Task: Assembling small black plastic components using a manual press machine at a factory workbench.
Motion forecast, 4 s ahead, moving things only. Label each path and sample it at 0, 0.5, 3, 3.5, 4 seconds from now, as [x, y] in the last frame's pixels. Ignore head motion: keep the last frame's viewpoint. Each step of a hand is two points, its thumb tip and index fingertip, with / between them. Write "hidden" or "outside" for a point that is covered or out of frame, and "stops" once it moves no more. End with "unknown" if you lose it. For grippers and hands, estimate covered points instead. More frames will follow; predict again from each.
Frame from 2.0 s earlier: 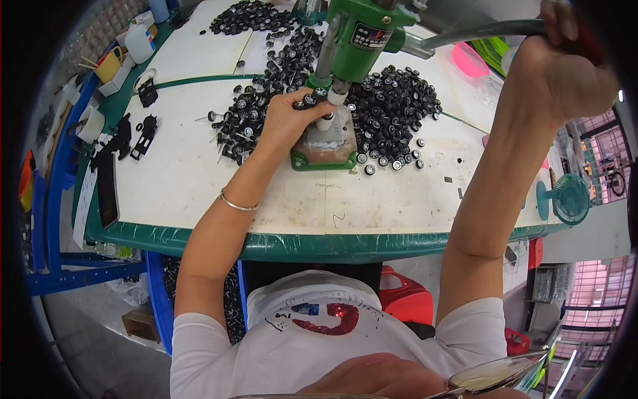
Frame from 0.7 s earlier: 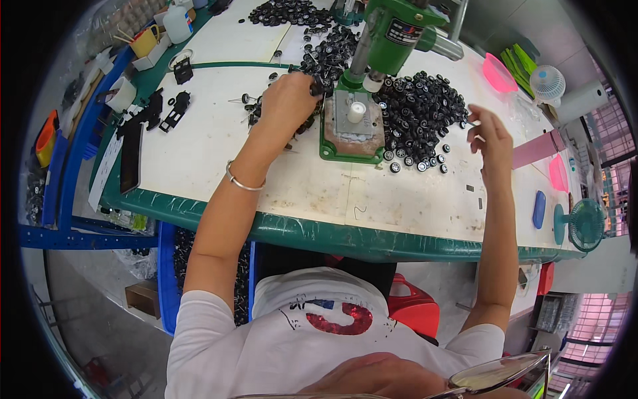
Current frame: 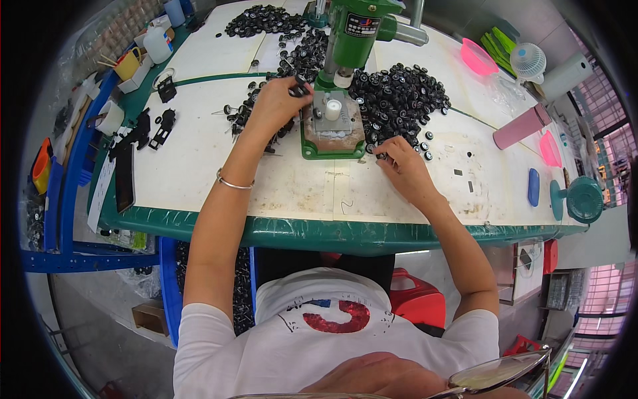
bunch of black wheels on axles: [299, 88] [277, 126] [315, 92] [322, 92] [265, 134]
small black wheel with silver hub: [382, 156] [356, 102] [334, 109] hidden hidden
left hand: [306, 100]/[304, 93] [283, 139]/[277, 132] [339, 101]/[335, 94] [345, 102]/[340, 93] [287, 143]/[284, 140]
right hand: [380, 163]/[377, 155] [359, 99]/[352, 97] unknown

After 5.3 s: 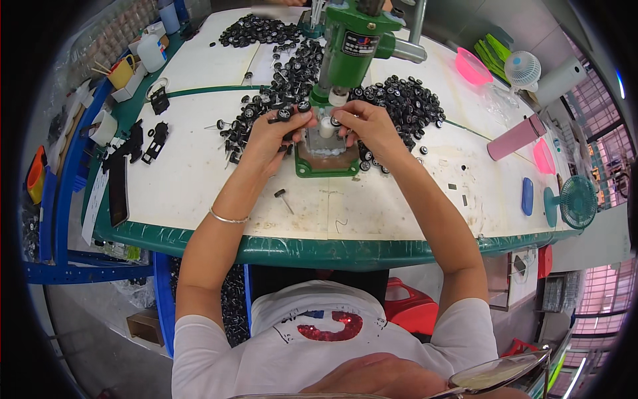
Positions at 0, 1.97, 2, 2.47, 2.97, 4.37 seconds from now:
metal press lever with red grip: [419, 19] [448, 22] [448, 23] [449, 12] hidden [420, 12]
bunch of black wheels on axles: [289, 113] [314, 105] [314, 104] [316, 103] [261, 161] [289, 111]
left hand: [308, 116]/[307, 114] [338, 116]/[334, 106] [338, 115]/[334, 105] [335, 111]/[334, 100] [282, 175]/[270, 182] [311, 118]/[310, 109]

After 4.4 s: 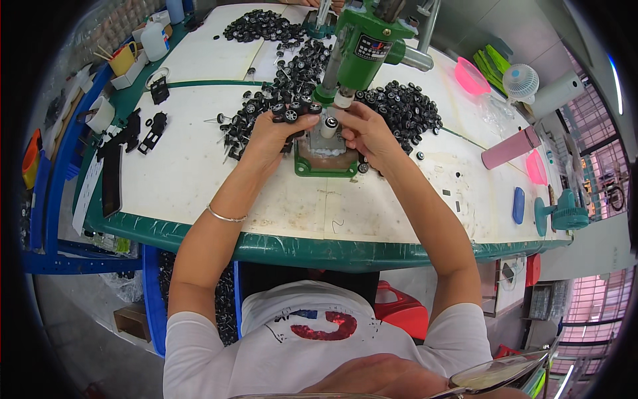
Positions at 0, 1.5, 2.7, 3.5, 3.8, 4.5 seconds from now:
metal press lever with red grip: [429, 23] [462, 32] [431, 34] stops
bunch of black wheels on axles: [293, 111] [314, 109] [147, 285] hidden hidden hidden
left hand: [315, 119]/[314, 110] [339, 118]/[332, 111] [157, 300]/[146, 282] [289, 140]/[289, 130] [294, 94]/[292, 89] [275, 102]/[274, 98]

